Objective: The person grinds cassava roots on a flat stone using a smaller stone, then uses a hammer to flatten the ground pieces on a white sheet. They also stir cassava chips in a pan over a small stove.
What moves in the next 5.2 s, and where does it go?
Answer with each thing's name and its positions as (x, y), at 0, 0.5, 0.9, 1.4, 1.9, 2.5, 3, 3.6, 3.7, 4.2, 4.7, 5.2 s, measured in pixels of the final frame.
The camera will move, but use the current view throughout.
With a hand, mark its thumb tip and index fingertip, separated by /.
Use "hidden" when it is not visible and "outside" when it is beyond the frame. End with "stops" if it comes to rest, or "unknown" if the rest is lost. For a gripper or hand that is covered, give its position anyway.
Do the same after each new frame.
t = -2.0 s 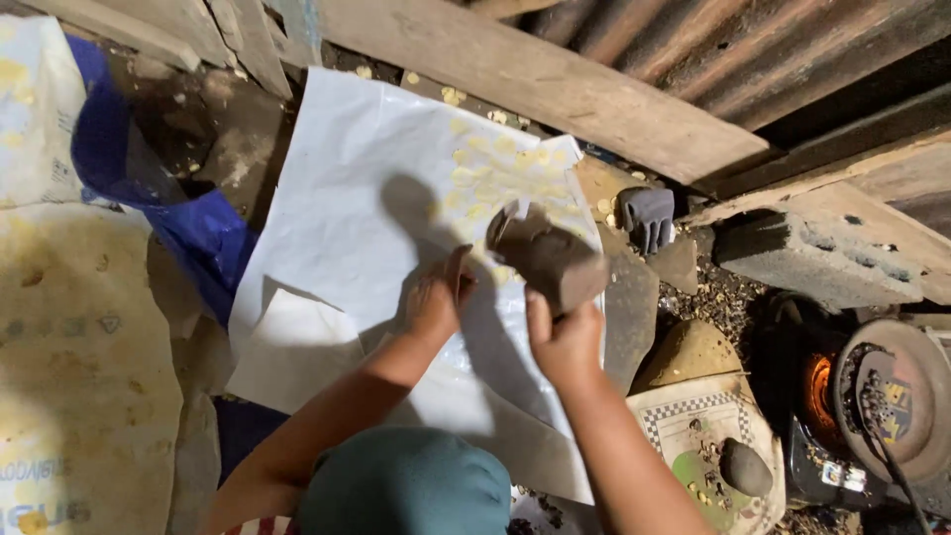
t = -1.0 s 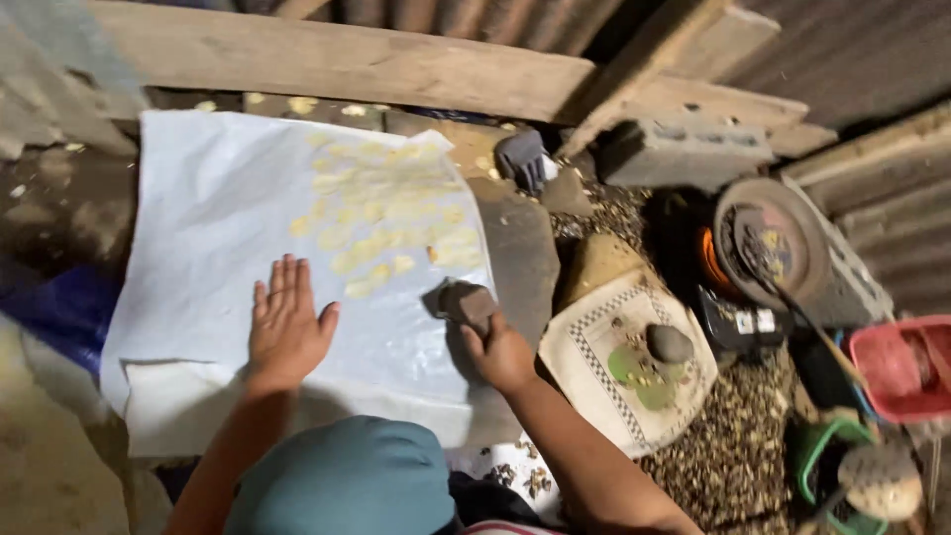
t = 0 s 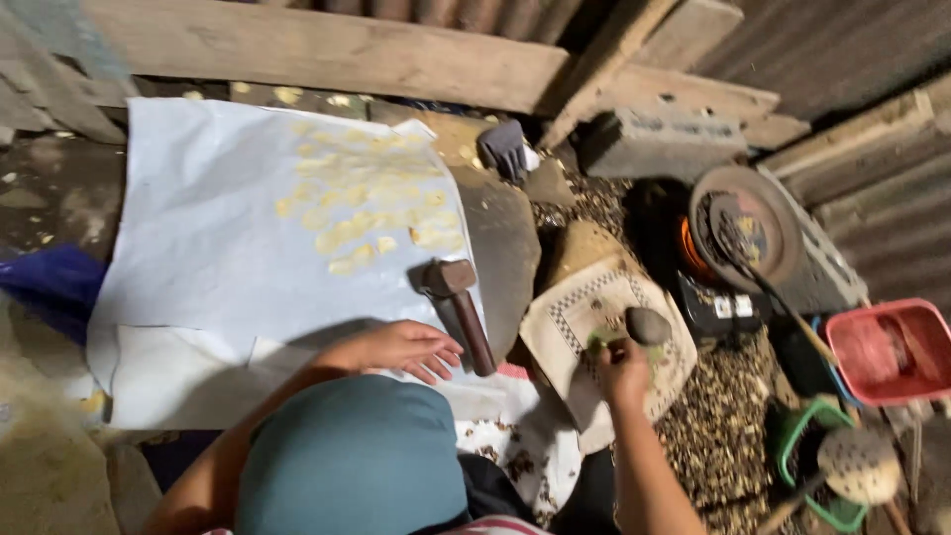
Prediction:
hammer with wooden handle: (464, 308) (461, 294) (500, 332) (547, 257) (497, 254) (536, 277) (501, 226) (485, 227) (483, 229) (494, 240) stops
left hand: (440, 336)/(457, 342) (379, 296)/(391, 283) (402, 269)/(411, 258) (469, 271)/(468, 270) (424, 277)/(429, 272) (459, 290)/(456, 283) (437, 289)/(414, 242) (422, 312)/(424, 290) (425, 321)/(429, 306) (425, 318)/(432, 297) (318, 294)/(332, 266) (404, 373)/(428, 358)
right hand: (599, 349)/(607, 346) (453, 305)/(477, 288) (482, 342)/(507, 350) (535, 275)/(537, 275) (483, 266)/(504, 276) (517, 297)/(528, 295) (487, 244)/(508, 252) (471, 249)/(502, 241) (473, 256)/(501, 244) (513, 265)/(532, 240) (677, 320)/(678, 314) (727, 329)/(721, 329)

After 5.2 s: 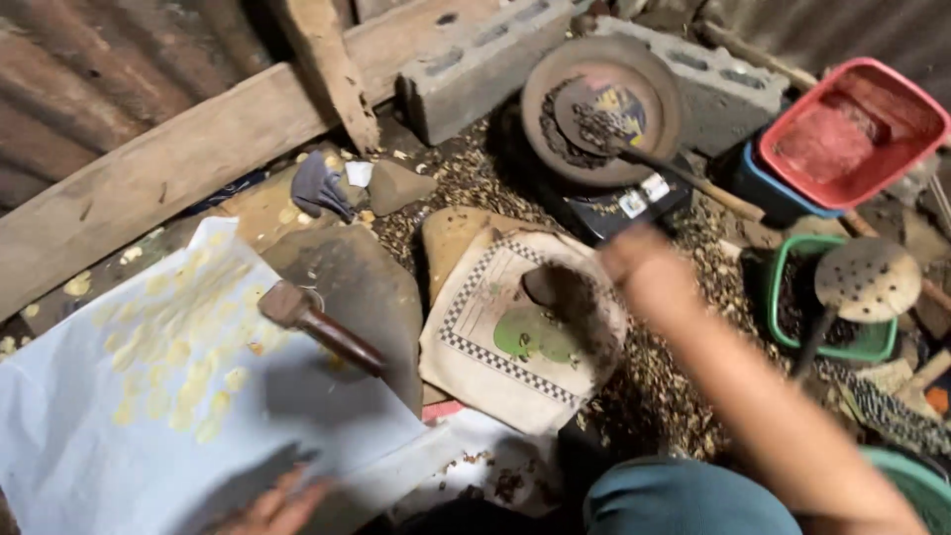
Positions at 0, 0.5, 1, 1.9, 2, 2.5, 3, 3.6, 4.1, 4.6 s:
slotted metal spatula with yellow and blue print: (624, 146) (618, 129) (623, 143) (617, 141) (612, 145) (566, 250) (683, 91) (633, 117) (642, 107) (615, 120)
left hand: (305, 517)/(324, 483) (334, 492)/(346, 469) (334, 504)/(349, 470) (509, 327)/(497, 287) (523, 325)/(501, 287) (534, 325)/(477, 280) (527, 326)/(507, 289) (526, 323)/(512, 290) (520, 323)/(510, 291) (481, 307)/(486, 286)
right hand: (604, 269)/(600, 269) (692, 194)/(676, 187) (694, 203)/(681, 193) (700, 214)/(687, 205) (702, 218)/(689, 207) (708, 319)/(681, 292) (751, 189)/(747, 160) (684, 195)/(683, 177) (693, 195)/(694, 167) (659, 214)/(657, 205)

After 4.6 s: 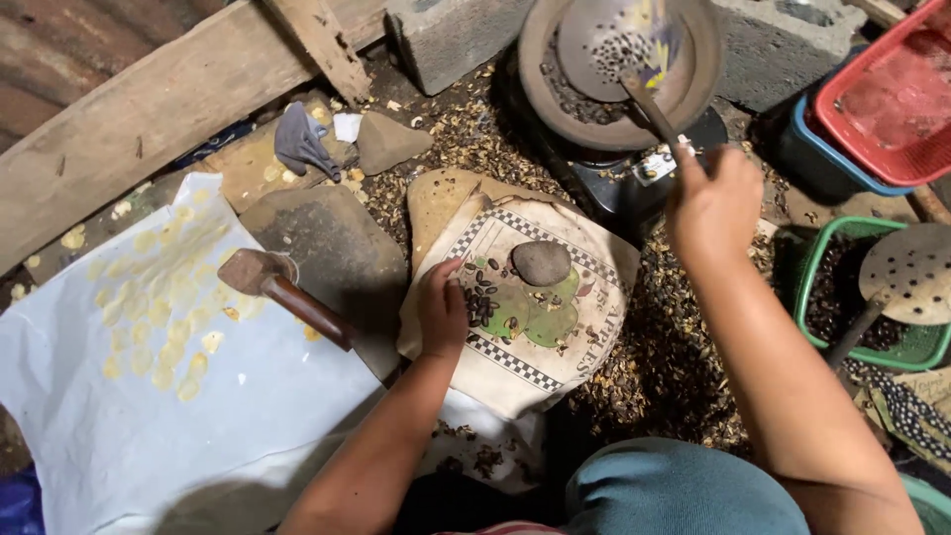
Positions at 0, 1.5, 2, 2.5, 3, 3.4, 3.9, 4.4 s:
small round grinding stone: (541, 263) (551, 268) (545, 272) (535, 255) (501, 258) (507, 253) (486, 259) (487, 260)
left hand: (459, 284)/(466, 261) (524, 278)/(520, 267) (481, 285)/(483, 266) (496, 274)/(494, 265) (480, 282)/(481, 264) (473, 278)/(478, 263) (481, 279)/(473, 259) (474, 278)/(469, 268)
right hand: (669, 189)/(667, 179) (549, 281)/(558, 254) (544, 291)/(546, 257) (533, 269)/(542, 243) (513, 277)/(509, 242) (517, 272)/(517, 241) (496, 276)/(494, 241) (498, 283)/(499, 254)

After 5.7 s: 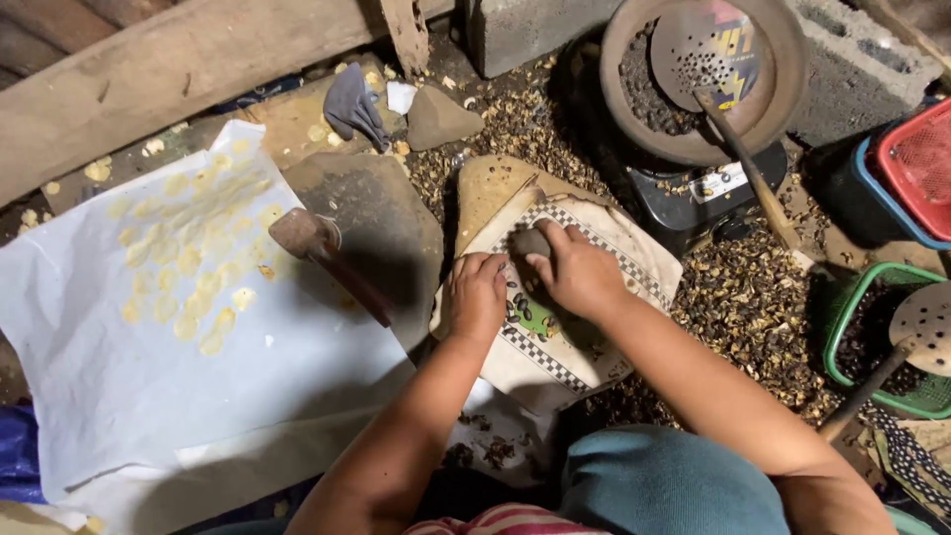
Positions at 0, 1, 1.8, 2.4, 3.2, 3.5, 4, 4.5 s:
small round grinding stone: (532, 244) (535, 247) (604, 259) (588, 257) (581, 254) (607, 251) (592, 254) (571, 232)
left hand: (504, 277)/(506, 259) (505, 284)/(508, 264) (529, 269)/(525, 242) (545, 292)/(541, 281) (560, 261)/(561, 250) (550, 282)/(559, 276) (557, 251)/(561, 219) (508, 261)/(516, 233)
right hand: (537, 264)/(543, 232) (537, 263)/(546, 238) (606, 276)/(619, 245) (594, 273)/(599, 246) (595, 272)/(603, 241) (607, 268)/(618, 242) (598, 270)/(607, 238) (575, 248)/(581, 223)

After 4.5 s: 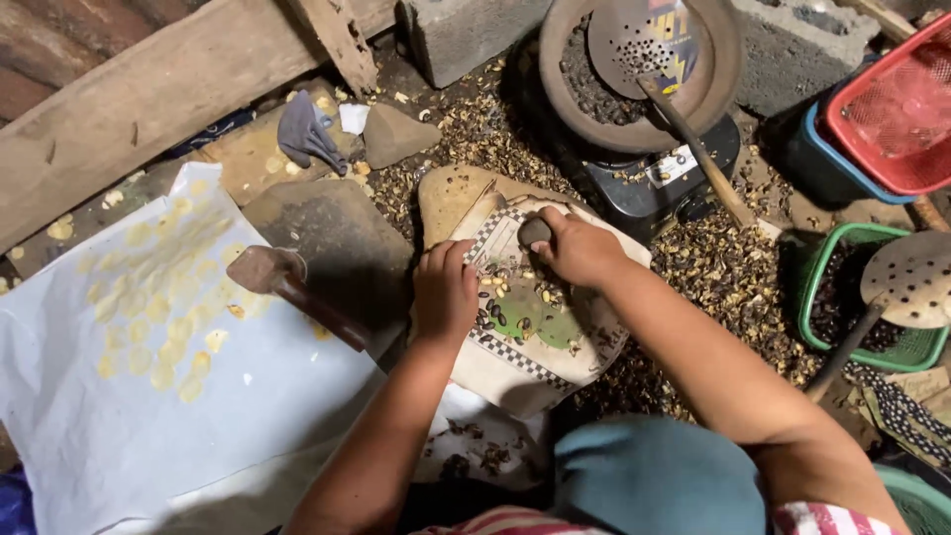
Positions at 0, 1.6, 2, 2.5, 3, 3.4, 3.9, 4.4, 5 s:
small round grinding stone: (535, 232) (691, 317) stops
left hand: (473, 269)/(477, 241) outside (509, 294)/(513, 284) (497, 298)/(492, 289) (510, 295)/(505, 293) (522, 296)/(530, 299) (497, 280)/(500, 275) (493, 277)/(500, 271) (444, 284)/(464, 281)
right hand: (539, 248)/(543, 221) (575, 280)/(574, 270) (559, 286)/(556, 282) (546, 255)/(542, 252) (542, 283)/(536, 280) (559, 286)/(536, 278) (537, 280)/(535, 276) (555, 281)/(557, 270) (550, 301)/(546, 292)

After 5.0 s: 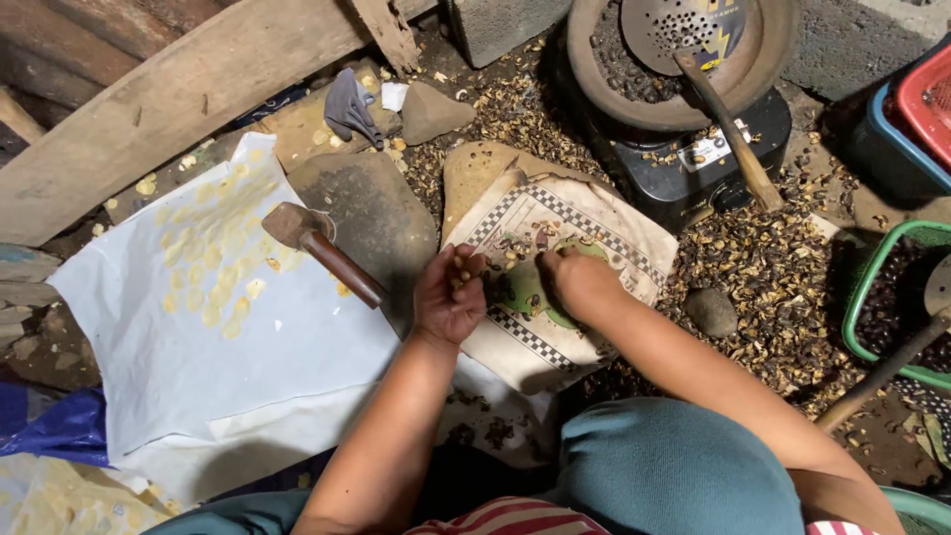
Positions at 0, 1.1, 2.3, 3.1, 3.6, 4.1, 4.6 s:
handful of pale shelled kernels: (462, 273) (466, 293) (491, 298) (513, 297) (523, 269) (602, 271) (645, 242)
left hand: (447, 250)/(464, 247) (456, 269)/(458, 268) (488, 271)/(499, 256) (514, 271)/(518, 271) (518, 242)/(532, 240) (566, 251)/(581, 242) (569, 270)/(567, 275)
right hand: (555, 278)/(553, 270) (515, 257)/(516, 254) (546, 252)/(555, 248) (596, 240)/(609, 235) (583, 261)/(579, 255) (610, 236)/(592, 249) (656, 217)/(641, 220)

